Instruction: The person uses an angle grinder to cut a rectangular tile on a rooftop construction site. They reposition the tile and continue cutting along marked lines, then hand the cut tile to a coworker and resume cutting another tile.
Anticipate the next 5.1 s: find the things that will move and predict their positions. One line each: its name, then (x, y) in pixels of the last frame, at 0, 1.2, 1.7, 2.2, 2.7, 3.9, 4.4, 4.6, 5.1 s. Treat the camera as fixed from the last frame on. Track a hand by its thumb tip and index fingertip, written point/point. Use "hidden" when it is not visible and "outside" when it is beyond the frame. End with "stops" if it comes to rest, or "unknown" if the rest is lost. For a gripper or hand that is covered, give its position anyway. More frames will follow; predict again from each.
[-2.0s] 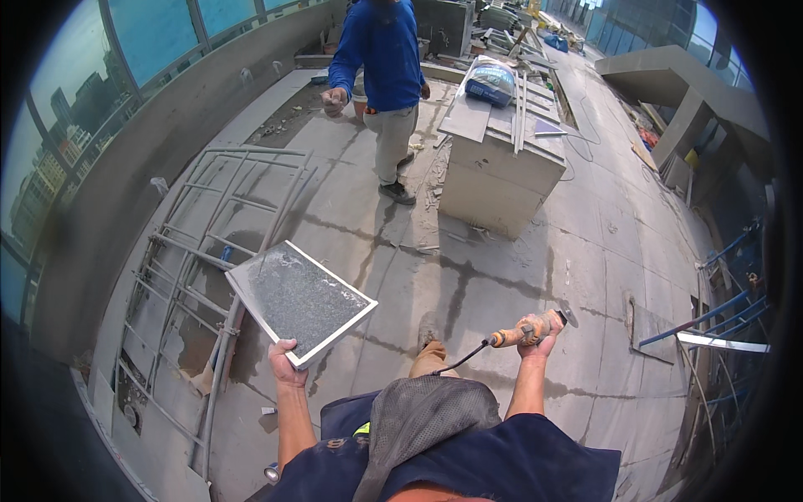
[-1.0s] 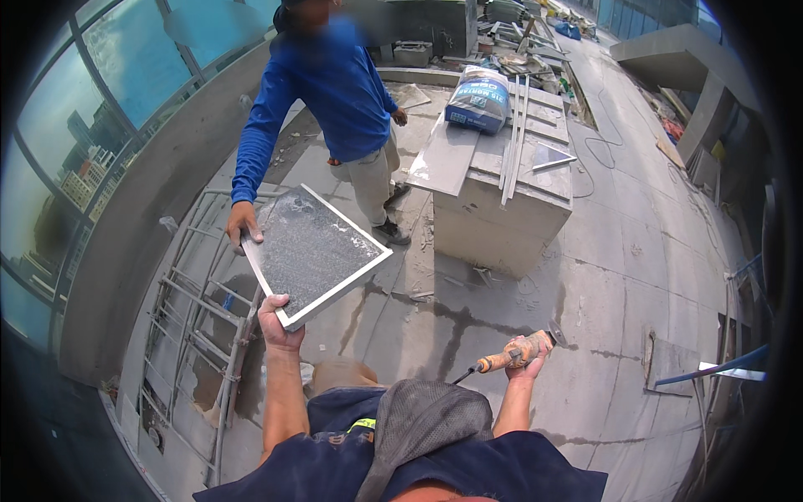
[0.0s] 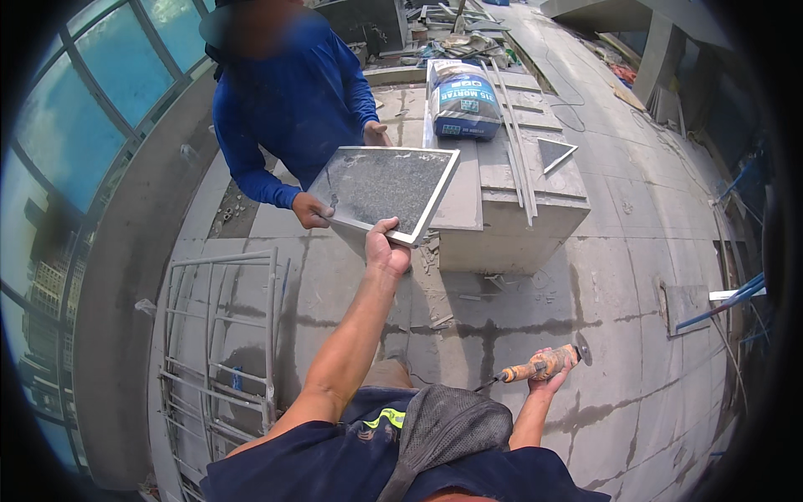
orange angle grinder: (548, 363) (470, 307) (383, 291) (380, 263) (407, 249) (428, 265) (438, 252) stops
dark grey tile with white taped edges: (386, 190) (410, 117) stops
left hand: (392, 217)/(393, 213) (370, 290)/(376, 288) (344, 304)/(357, 295) (325, 269)/(341, 255) (271, 285)/(267, 289) (258, 249)/(256, 249) (237, 310)/(235, 312) (233, 310)/(232, 311) (227, 308)/(226, 309)
right hand: (572, 356)/(554, 349) (490, 292)/(472, 293) (409, 283)/(399, 282) (393, 249)/(394, 250) (417, 235)/(414, 237) (426, 251)/(456, 261) (436, 242)/(468, 247) (439, 238)/(471, 243) (438, 235)/(473, 240)

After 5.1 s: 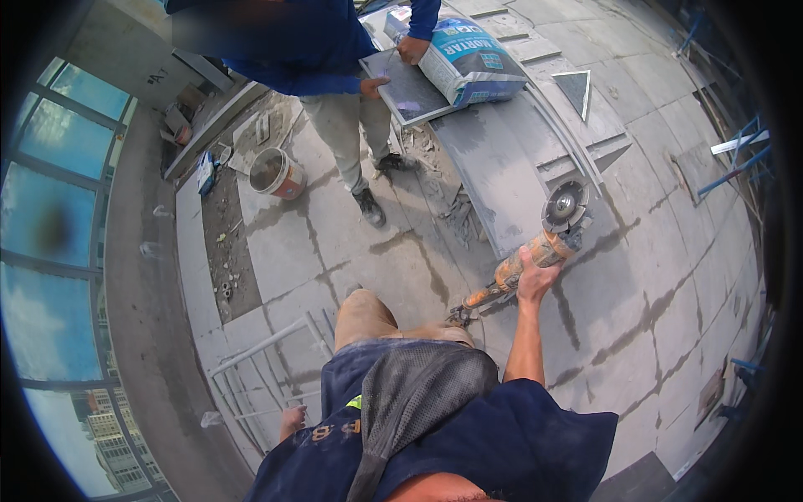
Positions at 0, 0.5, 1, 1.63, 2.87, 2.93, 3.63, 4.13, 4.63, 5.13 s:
orange angle grinder: (527, 262) (502, 244) (468, 260) (485, 258) (541, 322) (543, 317) (553, 299) (551, 310) (545, 289) (537, 255)
dark grey tile with white taped edges: (408, 88) (408, 88) (408, 88) (408, 88) (413, 75) (410, 73) (403, 57) (399, 43) (385, 36) (370, 44)
left hand: (306, 406)/(306, 407) (286, 341)/(285, 341) (251, 243)/(251, 243) (255, 267)/(257, 268) (442, 126)/(444, 138) (441, 126)/(444, 138) (437, 130)/(443, 143) (434, 127)/(439, 139) (434, 125)/(438, 136) (344, 208)/(335, 215)
right hand: (524, 249)/(558, 236) (488, 239)/(528, 228) (459, 246)/(501, 251) (476, 235)/(515, 253) (530, 302)/(559, 323) (531, 300)/(561, 320) (537, 285)/(566, 303) (537, 293)/(566, 317) (535, 274)/(565, 295) (516, 245)/(556, 256)

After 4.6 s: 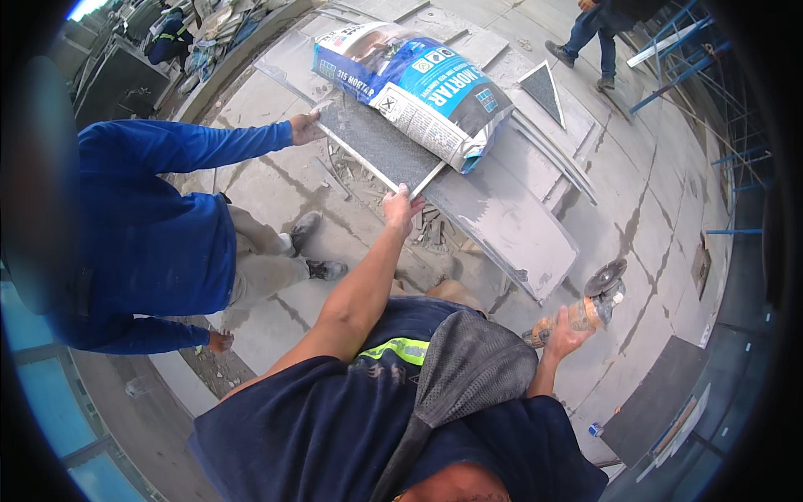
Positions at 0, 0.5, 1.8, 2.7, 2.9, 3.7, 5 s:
orange angle grinder: (576, 316) (568, 300) (419, 182) (383, 193) (383, 192) (347, 239) (323, 177)
left hand: (401, 181)/(405, 188) (328, 294)/(320, 302) (380, 155)/(427, 142) (354, 168)/(366, 159) (358, 167)/(369, 158) (311, 222)/(336, 207) (292, 151)/(309, 146)
right hand: (565, 309)/(591, 312) (548, 299)/(582, 292) (457, 272)/(474, 203) (432, 257)/(444, 227) (430, 254)/(440, 226) (413, 294)/(411, 232) (335, 215)/(348, 181)

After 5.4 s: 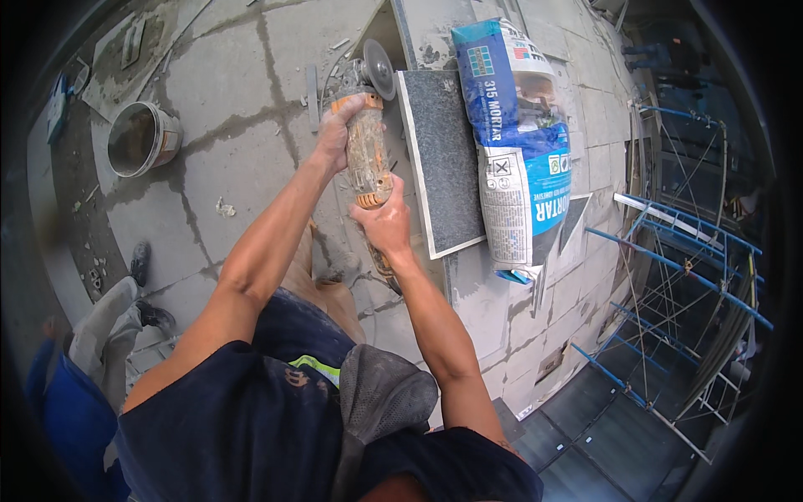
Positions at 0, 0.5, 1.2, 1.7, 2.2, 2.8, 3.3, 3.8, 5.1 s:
orange angle grinder: (368, 153) (372, 153) (370, 151) (370, 153) (367, 153) (368, 155) (368, 154) (369, 154) (382, 193)
left hand: (359, 97)/(371, 102) (367, 97)/(373, 102) (362, 97)/(372, 100) (359, 98)/(373, 104) (363, 98)/(366, 101) (354, 98)/(375, 106) (358, 101)/(371, 106) (363, 102)/(368, 105) (385, 142)/(391, 142)
right hand: (354, 204)/(385, 175) (357, 205)/(388, 177) (357, 201)/(388, 172) (357, 202)/(388, 175) (357, 205)/(383, 179) (354, 204)/(386, 177) (355, 205)/(385, 177) (357, 207)/(384, 183) (365, 248)/(397, 220)

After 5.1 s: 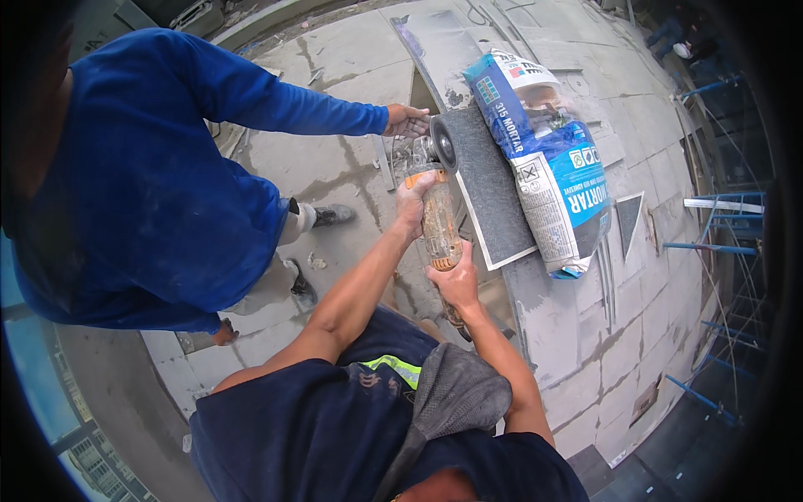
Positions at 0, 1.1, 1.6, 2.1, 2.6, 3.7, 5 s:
orange angle grinder: (437, 217) (454, 232) (469, 249) (494, 281) (516, 323) (523, 348) (521, 343)
left hand: (430, 173)/(438, 175) (449, 189)/(456, 190) (467, 206)/(474, 207) (500, 244)/(506, 240) (535, 296)/(534, 288) (553, 334)/(549, 316) (547, 325)/(545, 305)
right hand: (428, 266)/(455, 240) (442, 279)/(467, 260) (453, 298)/(481, 274) (472, 326)/(504, 305) (478, 357)/(513, 343) (481, 374)/(507, 366) (481, 372)/(512, 361)

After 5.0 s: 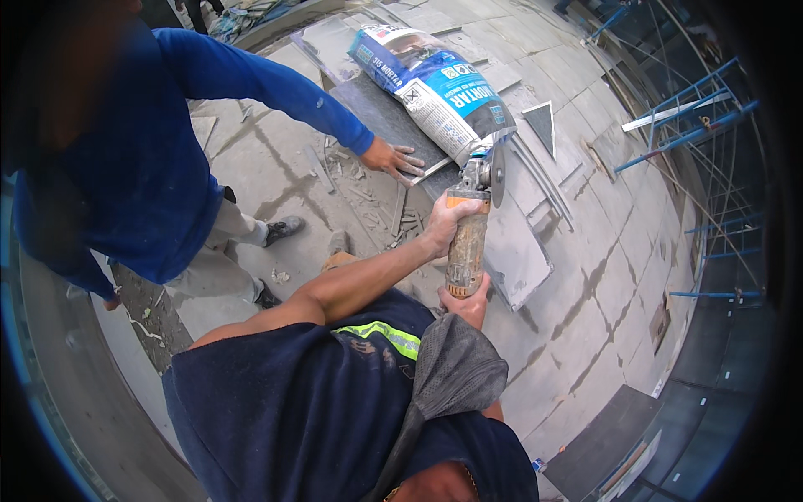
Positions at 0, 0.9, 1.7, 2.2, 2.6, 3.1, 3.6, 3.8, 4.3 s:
orange angle grinder: (467, 241) (406, 196) (336, 145) stops
left hand: (477, 204)/(472, 195) (382, 152)/(403, 156) (314, 112)/(330, 120) (315, 112)/(331, 120) (312, 114)/(334, 120) stops
right hand: (440, 288)/(471, 272) (408, 245)/(432, 212) (337, 180)/(355, 157) (339, 177)/(356, 156) (343, 179)/(358, 154) stops

